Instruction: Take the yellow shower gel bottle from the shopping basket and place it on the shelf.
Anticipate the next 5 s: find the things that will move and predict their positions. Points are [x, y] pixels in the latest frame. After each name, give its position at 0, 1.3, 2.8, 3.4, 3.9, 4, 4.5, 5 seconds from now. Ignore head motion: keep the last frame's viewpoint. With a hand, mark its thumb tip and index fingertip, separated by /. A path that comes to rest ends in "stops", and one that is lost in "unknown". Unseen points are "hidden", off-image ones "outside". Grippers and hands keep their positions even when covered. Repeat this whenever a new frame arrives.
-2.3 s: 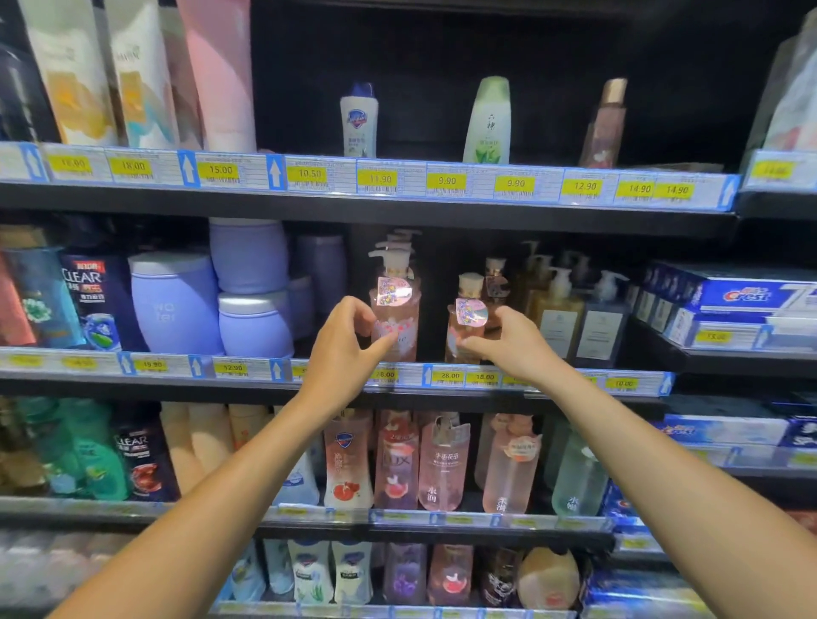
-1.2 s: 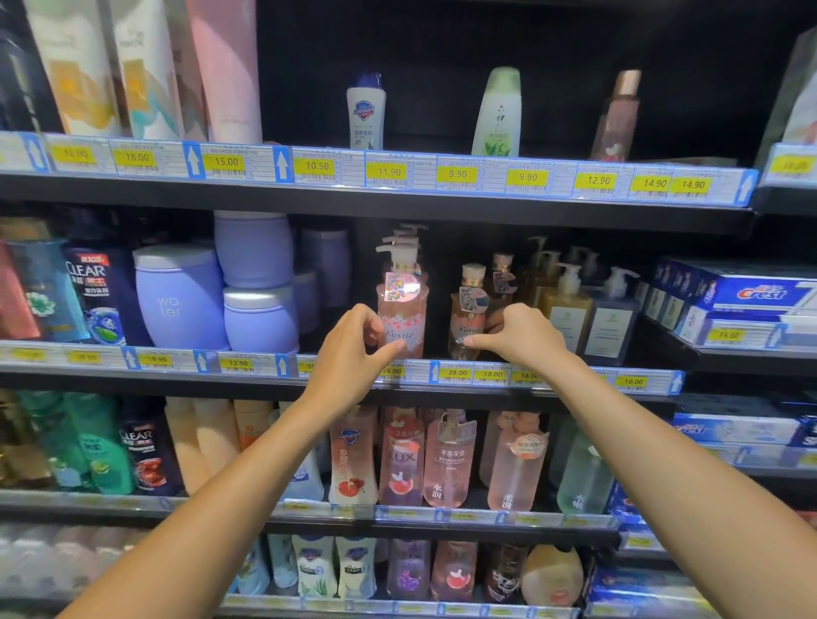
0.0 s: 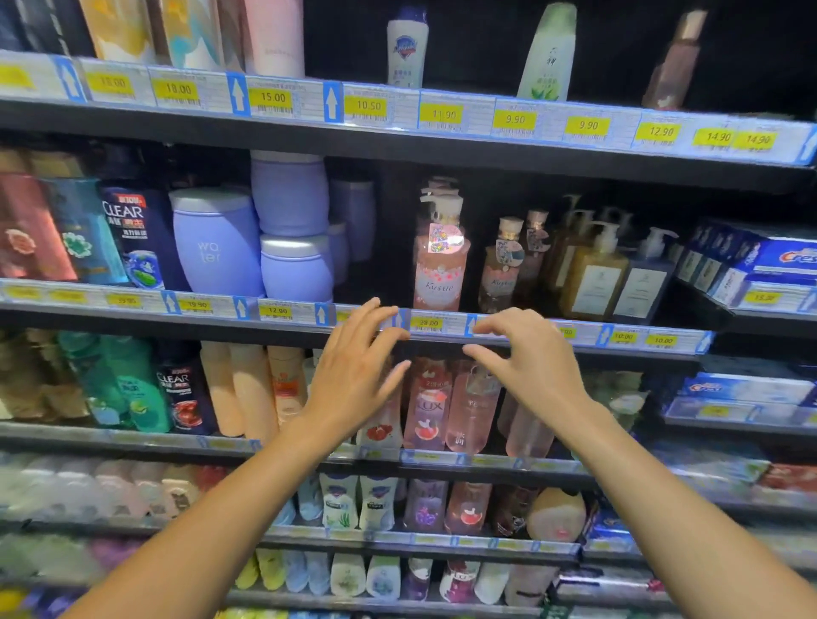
left hand: [403, 363]/[398, 339] outside outside outside outside outside outside outside
right hand: [468, 349]/[477, 332] outside outside outside outside outside outside outside

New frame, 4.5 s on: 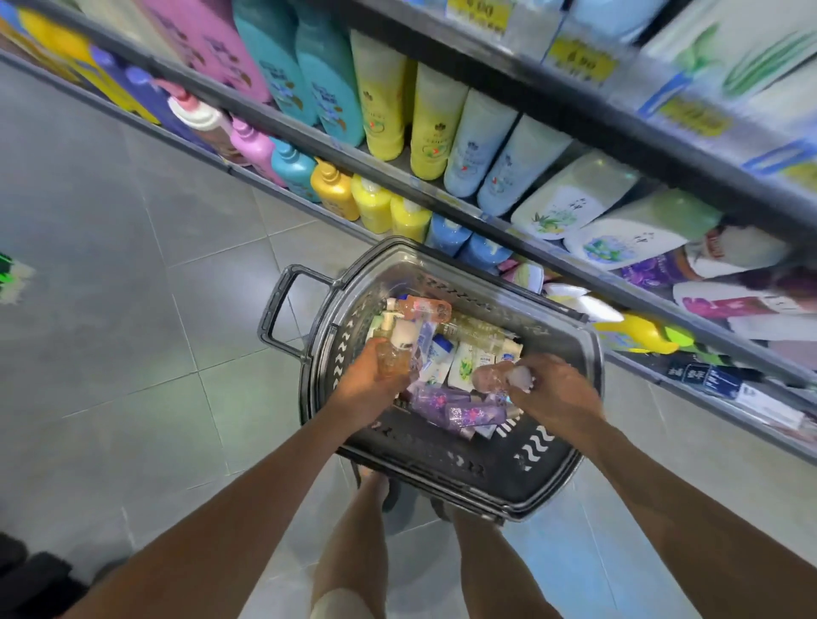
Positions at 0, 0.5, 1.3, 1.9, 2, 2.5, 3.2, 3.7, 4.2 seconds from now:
small amber Kirene bottle: [397, 354] [385, 311] hidden hidden hidden hidden hidden hidden hidden
small pink Kirene bottle: [500, 378] [620, 365] hidden hidden hidden hidden hidden hidden hidden
left hand: [422, 372]/[396, 343] [407, 396]/[388, 308] unknown
right hand: [507, 384]/[511, 368] [657, 403]/[700, 356] unknown

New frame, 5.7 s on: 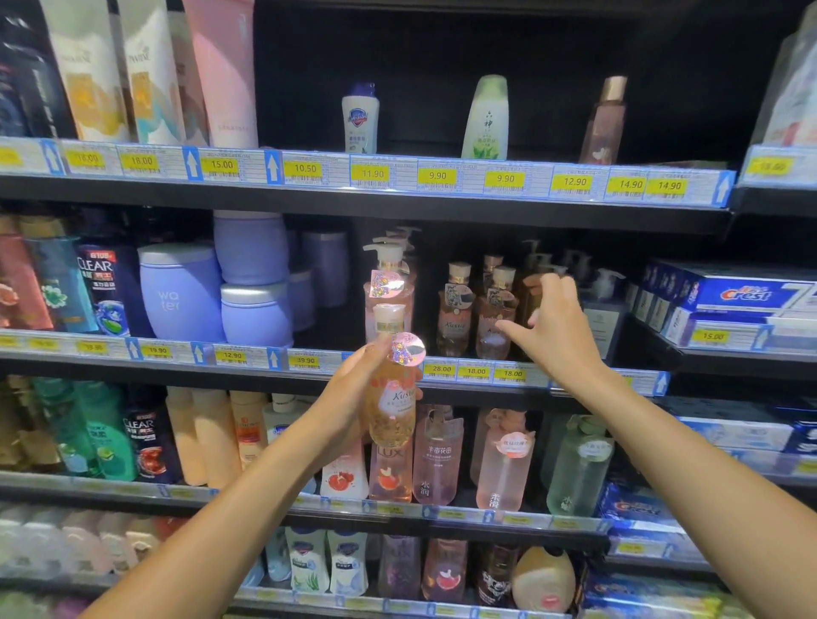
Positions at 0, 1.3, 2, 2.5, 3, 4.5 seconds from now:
small amber Kirene bottle: [391, 385] [459, 303] [456, 319] stops
left hand: [387, 339]/[413, 350] [419, 284]/[456, 305] [432, 330]/[447, 324] [427, 395]/[444, 340] [431, 396]/[445, 339] outside
right hand: [498, 321]/[529, 292] [457, 312]/[470, 269] [451, 332]/[472, 304] [465, 365]/[471, 347] [461, 382]/[470, 340] outside

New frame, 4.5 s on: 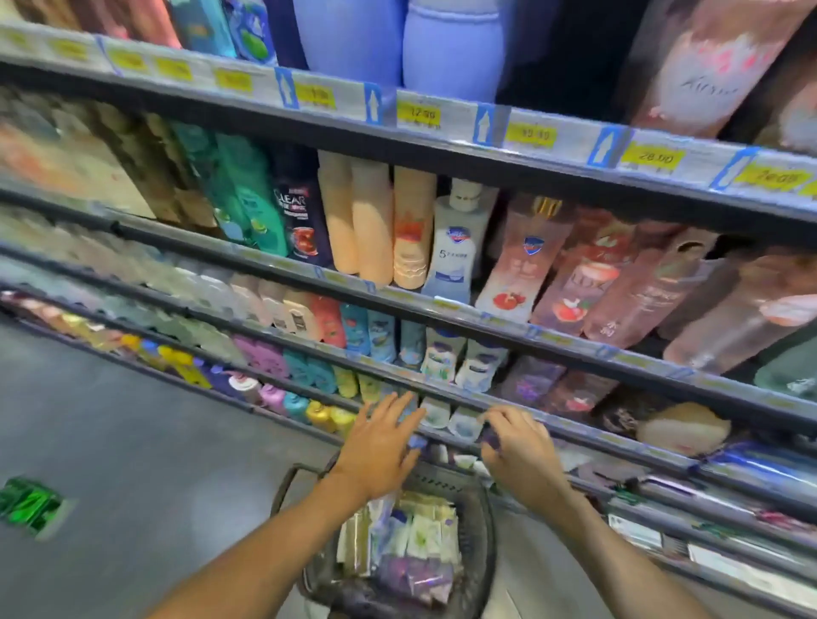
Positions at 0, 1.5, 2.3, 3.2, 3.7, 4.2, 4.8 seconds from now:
small pink Kirene bottle: hidden [372, 489] [378, 489] [361, 353] [554, 251] outside outside
left hand: [418, 448]/[422, 406] [364, 532]/[361, 513] [364, 483]/[360, 479] [341, 338]/[334, 323] [548, 209]/[533, 172] outside outside
right hand: [485, 448]/[479, 427] [393, 502]/[390, 487] [382, 508]/[387, 490] [372, 380]/[379, 355] [551, 301]/[558, 266] outside outside

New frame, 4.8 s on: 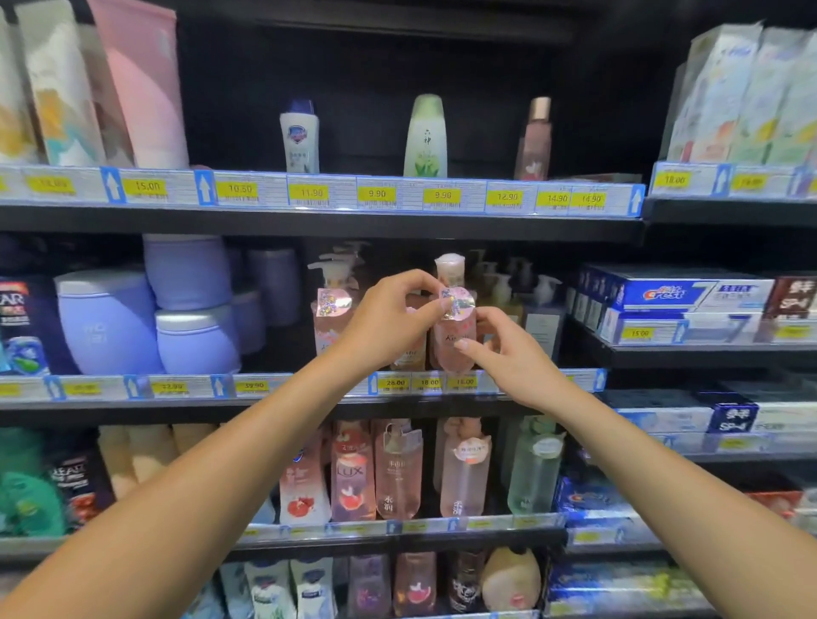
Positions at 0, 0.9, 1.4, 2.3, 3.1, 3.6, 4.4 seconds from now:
left hand: [448, 298]/[447, 297] [426, 328]/[447, 309] [422, 375]/[435, 350] [432, 384]/[436, 337] [380, 439]/[376, 406] [235, 607]/[239, 570] outside
right hand: [459, 339]/[464, 311] [451, 352]/[457, 335] [454, 353]/[462, 337] [456, 351]/[463, 338] [434, 423]/[445, 396] [301, 579]/[314, 545] outside

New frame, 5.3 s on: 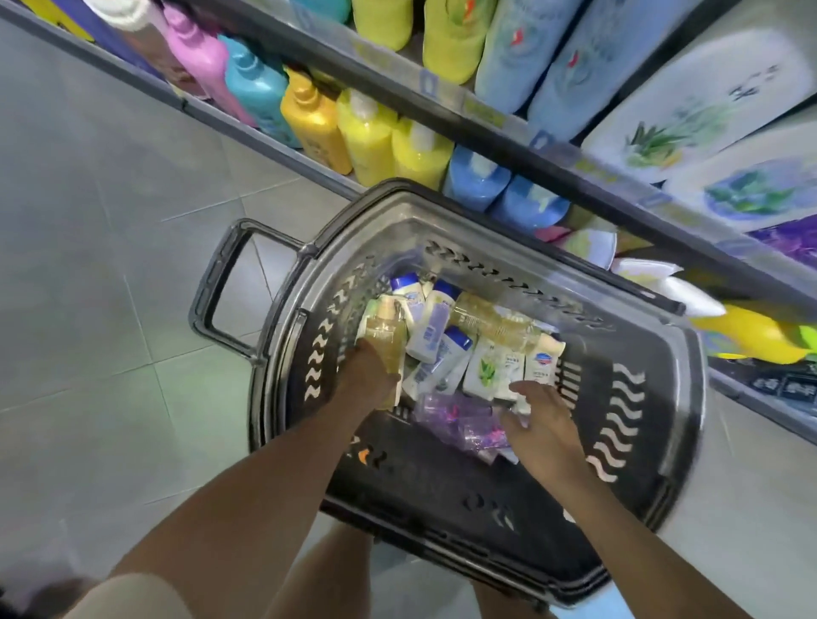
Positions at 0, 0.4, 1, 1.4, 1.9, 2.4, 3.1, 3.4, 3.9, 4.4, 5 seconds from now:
yellow shower gel pump bottle: [383, 347] [382, 351] [370, 370] [351, 380] [348, 381] [327, 379] hidden hidden hidden hidden hidden
yellow shower gel pump bottle: [500, 325] [500, 325] [500, 325] [500, 325] [499, 324] [517, 340] hidden hidden hidden hidden hidden
left hand: [400, 374]/[357, 339] [405, 364]/[355, 330] [389, 391]/[346, 353] [378, 415]/[333, 369] [373, 417]/[333, 362] [363, 419]/[315, 354] unknown
right hand: [501, 413]/[509, 390] [503, 412]/[513, 394] [495, 392]/[504, 377] [481, 351]/[489, 362] [517, 302]/[501, 332] [524, 332]/[553, 339] unknown

